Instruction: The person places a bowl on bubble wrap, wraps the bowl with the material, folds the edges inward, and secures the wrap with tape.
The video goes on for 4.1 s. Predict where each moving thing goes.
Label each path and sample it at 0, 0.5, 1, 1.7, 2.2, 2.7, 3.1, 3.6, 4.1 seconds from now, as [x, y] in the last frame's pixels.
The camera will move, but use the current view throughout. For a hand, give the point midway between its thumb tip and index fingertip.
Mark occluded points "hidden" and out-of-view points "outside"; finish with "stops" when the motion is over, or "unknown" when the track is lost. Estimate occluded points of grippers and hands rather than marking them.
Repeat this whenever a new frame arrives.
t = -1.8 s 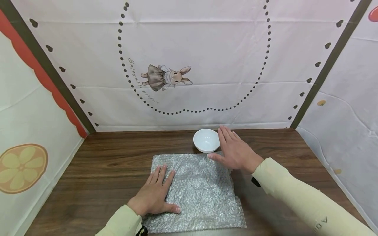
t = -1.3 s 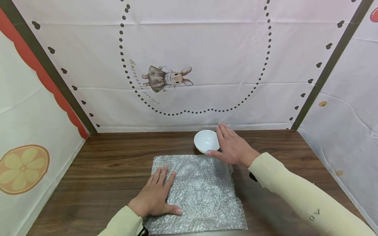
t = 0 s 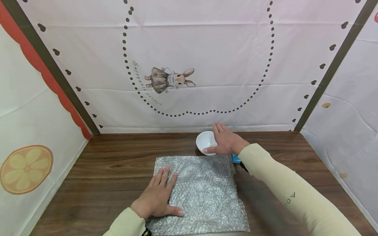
right hand: [201, 137] [200, 140] [199, 141] [195, 142] [194, 142] [195, 139] [194, 139] [194, 140] [195, 143]

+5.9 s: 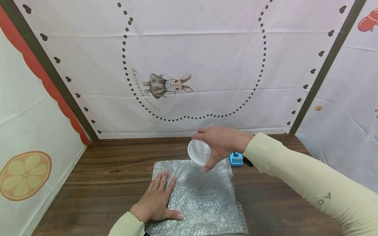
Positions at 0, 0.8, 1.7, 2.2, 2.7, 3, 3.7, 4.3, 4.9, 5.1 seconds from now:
white bowl: [203, 153] [203, 155] [203, 160] [203, 161] [203, 163] [203, 163] [204, 165] [203, 167] stops
right hand: [189, 153] [188, 156] [189, 161] [188, 163] [188, 163] [189, 163] [189, 166] [189, 168] stops

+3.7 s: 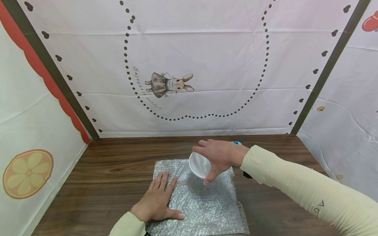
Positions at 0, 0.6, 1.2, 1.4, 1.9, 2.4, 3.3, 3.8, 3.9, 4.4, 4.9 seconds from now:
white bowl: [205, 165] [204, 167] [204, 168] [204, 169] [204, 170] [204, 171] [204, 172] stops
right hand: [190, 166] [190, 168] [190, 169] [190, 170] [190, 170] [190, 171] [190, 173] stops

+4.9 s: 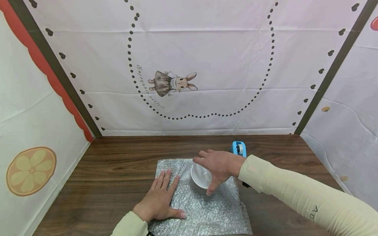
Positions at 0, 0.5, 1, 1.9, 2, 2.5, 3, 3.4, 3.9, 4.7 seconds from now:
white bowl: [206, 174] [206, 176] [206, 176] [206, 178] [206, 178] [205, 179] stops
right hand: [192, 175] [192, 176] [191, 177] [191, 179] [191, 179] [190, 180] stops

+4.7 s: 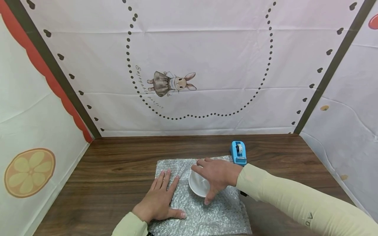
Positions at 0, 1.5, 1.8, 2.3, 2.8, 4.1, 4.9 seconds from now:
right hand: [190, 183] [190, 182] [191, 183] [194, 186] [198, 192] [216, 205] [221, 211]

